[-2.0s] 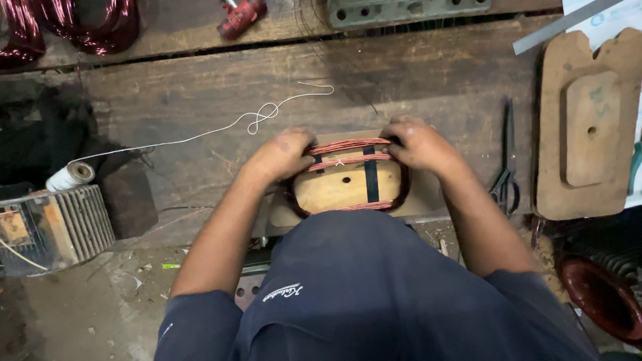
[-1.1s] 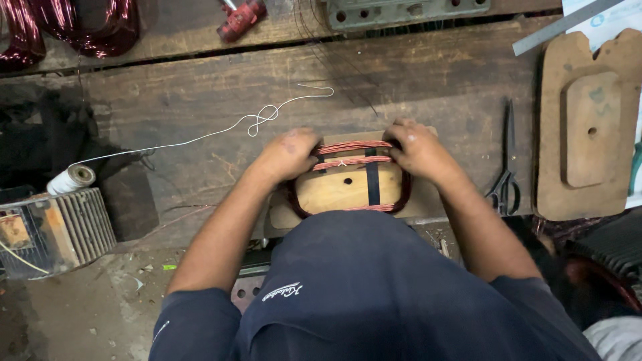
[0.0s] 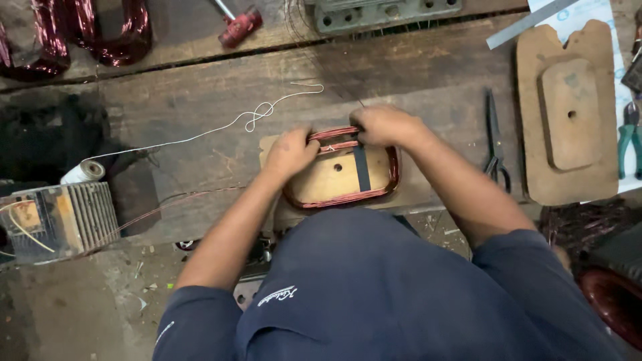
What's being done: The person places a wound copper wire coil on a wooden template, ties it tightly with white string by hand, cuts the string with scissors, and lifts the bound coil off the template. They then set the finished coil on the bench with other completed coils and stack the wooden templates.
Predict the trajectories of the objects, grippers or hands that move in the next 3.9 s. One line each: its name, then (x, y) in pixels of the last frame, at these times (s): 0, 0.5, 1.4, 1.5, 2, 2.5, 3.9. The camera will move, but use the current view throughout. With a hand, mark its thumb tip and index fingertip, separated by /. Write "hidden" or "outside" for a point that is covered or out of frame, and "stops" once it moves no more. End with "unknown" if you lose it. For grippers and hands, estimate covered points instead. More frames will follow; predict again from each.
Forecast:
wound copper wire coil: (340, 167) (339, 165) (343, 174) (343, 175) (350, 195) (341, 170) (343, 168)
left hand: (316, 140)/(311, 135) (322, 142)/(311, 130) (311, 157)/(299, 147) (309, 162)/(299, 149) (315, 207)/(307, 184) (311, 150)/(302, 137) (323, 143)/(318, 137)
right hand: (361, 136)/(359, 127) (357, 134)/(361, 122) (375, 143)/(372, 124) (376, 146)/(371, 124) (397, 200)/(388, 164) (371, 139)/(367, 128) (353, 136)/(354, 128)

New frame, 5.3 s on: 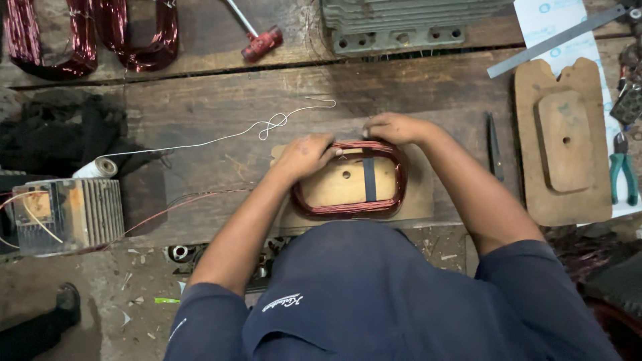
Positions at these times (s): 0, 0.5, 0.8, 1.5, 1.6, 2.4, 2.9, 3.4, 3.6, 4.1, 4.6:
white string: (272, 124) (272, 124) (272, 124) (272, 124) (272, 124) (272, 124) (271, 125) (275, 120) (268, 126) (273, 141) (273, 137)
right hand: (361, 137)/(357, 135) (376, 145)/(368, 139) (379, 142)/(375, 141) (366, 154)/(373, 144) (369, 155)/(374, 146) (367, 150)/(377, 142) (335, 105)/(334, 96) (372, 60)/(362, 58) (425, 67)/(419, 66) (359, 106)/(349, 98) (360, 141)/(342, 141)

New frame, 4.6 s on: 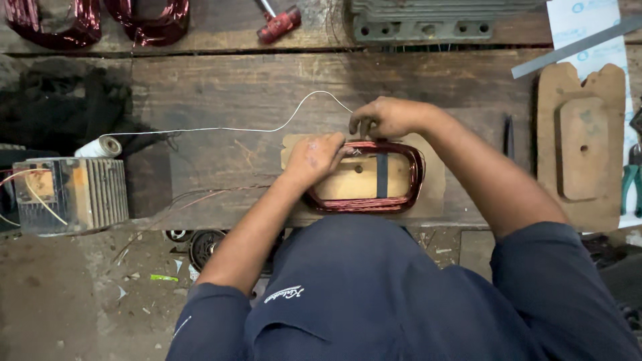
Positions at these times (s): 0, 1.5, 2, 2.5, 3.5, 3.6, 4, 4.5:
white string: (285, 124) (285, 124) (285, 127) (285, 124) (286, 104) (287, 102) (286, 107) (289, 102)
left hand: (350, 150)/(337, 146) (343, 148)/(341, 137) (343, 149)/(342, 139) (343, 144)/(339, 137) (359, 104)/(363, 103) (360, 105)/(365, 103) (362, 113)/(366, 109) (373, 97)/(373, 90)
right hand: (373, 135)/(354, 133) (356, 137)/(352, 130) (359, 133)/(355, 127) (368, 125)/(362, 120) (372, 143)/(367, 134) (373, 143)/(370, 134) (374, 132)/(373, 128) (365, 131)/(368, 128)

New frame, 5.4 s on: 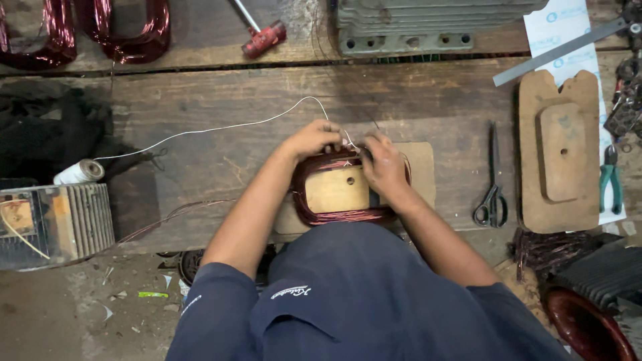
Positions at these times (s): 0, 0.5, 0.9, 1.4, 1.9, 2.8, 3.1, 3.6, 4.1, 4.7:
white string: (276, 117) (276, 117) (276, 116) (275, 117) (276, 116) (279, 120) (280, 121) (279, 127) (278, 132) (276, 139)
left hand: (349, 139)/(353, 144) (355, 141)/(355, 147) (351, 137)/(358, 142) (353, 142)/(362, 144) (346, 139)/(345, 133) (359, 133)/(356, 132) (359, 134)/(354, 129) (355, 128)/(349, 130) (356, 134)/(348, 136) (356, 151)/(355, 148)
right hand: (362, 151)/(360, 141) (362, 151)/(358, 141) (355, 152)/(355, 144) (353, 148)/(357, 144) (356, 146)/(360, 138) (355, 171)/(352, 166) (346, 164)/(347, 162) (344, 164)/(344, 165) (344, 166)/(344, 165) (368, 185)/(363, 173)

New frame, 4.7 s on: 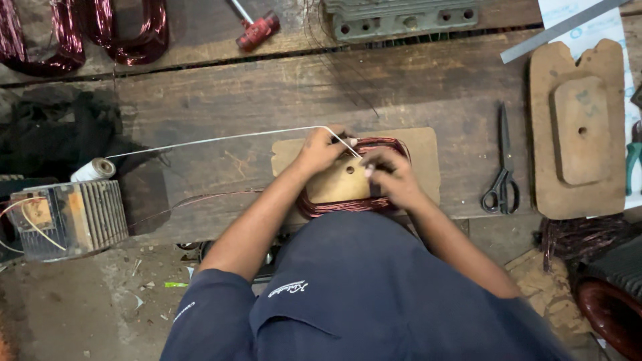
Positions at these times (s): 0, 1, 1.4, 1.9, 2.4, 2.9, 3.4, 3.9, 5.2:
left hand: (357, 140)/(356, 137) (353, 137)/(353, 135) (348, 135)/(349, 128) (354, 131)/(349, 128) (354, 129)/(347, 126) (351, 127)/(346, 124) (354, 124)/(348, 117) (356, 117)/(353, 115) (348, 119)/(346, 115)
right hand: (369, 174)/(363, 161) (351, 98)/(347, 90) (327, 109)/(323, 95) (355, 145)/(364, 127) (355, 141)/(366, 124) (345, 135)/(357, 120) (344, 125)/(345, 116) (329, 138)/(333, 134) (345, 135)/(349, 136)

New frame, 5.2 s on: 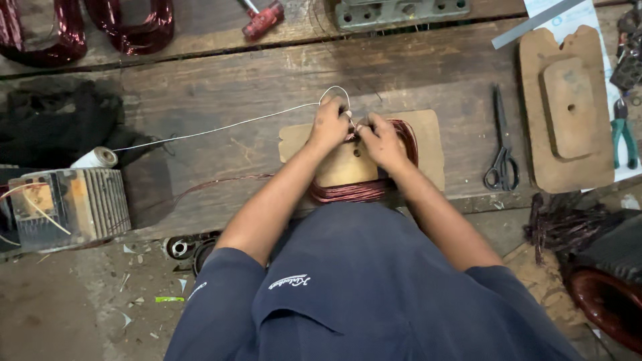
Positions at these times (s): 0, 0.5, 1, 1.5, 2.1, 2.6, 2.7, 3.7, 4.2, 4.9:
white string: (281, 112) (281, 111) (279, 112) (265, 138) (272, 133) (267, 75) (264, 70) (257, 90) (257, 88) (252, 87)
black scissors: (503, 148) (503, 148) (503, 148) (503, 148) (503, 148) (503, 148) (503, 148) (494, 162) (357, 184) (352, 155)
left hand: (352, 105)/(350, 101) (348, 108)/(345, 104) (344, 103)/(340, 102) (361, 105)/(362, 101) (360, 92)/(361, 93) (328, 76)/(320, 66) (328, 102)/(324, 93) (337, 107)/(336, 111) (337, 102)/(336, 110) (335, 111)/(337, 117)
right hand: (351, 119)/(355, 120) (351, 121)/(348, 122) (345, 133)/(350, 131) (348, 138)/(353, 129) (358, 122)/(363, 129) (344, 107)/(347, 96) (344, 106)/(348, 91) (483, 171)/(495, 167) (392, 208)/(351, 220) (382, 166)/(341, 183)

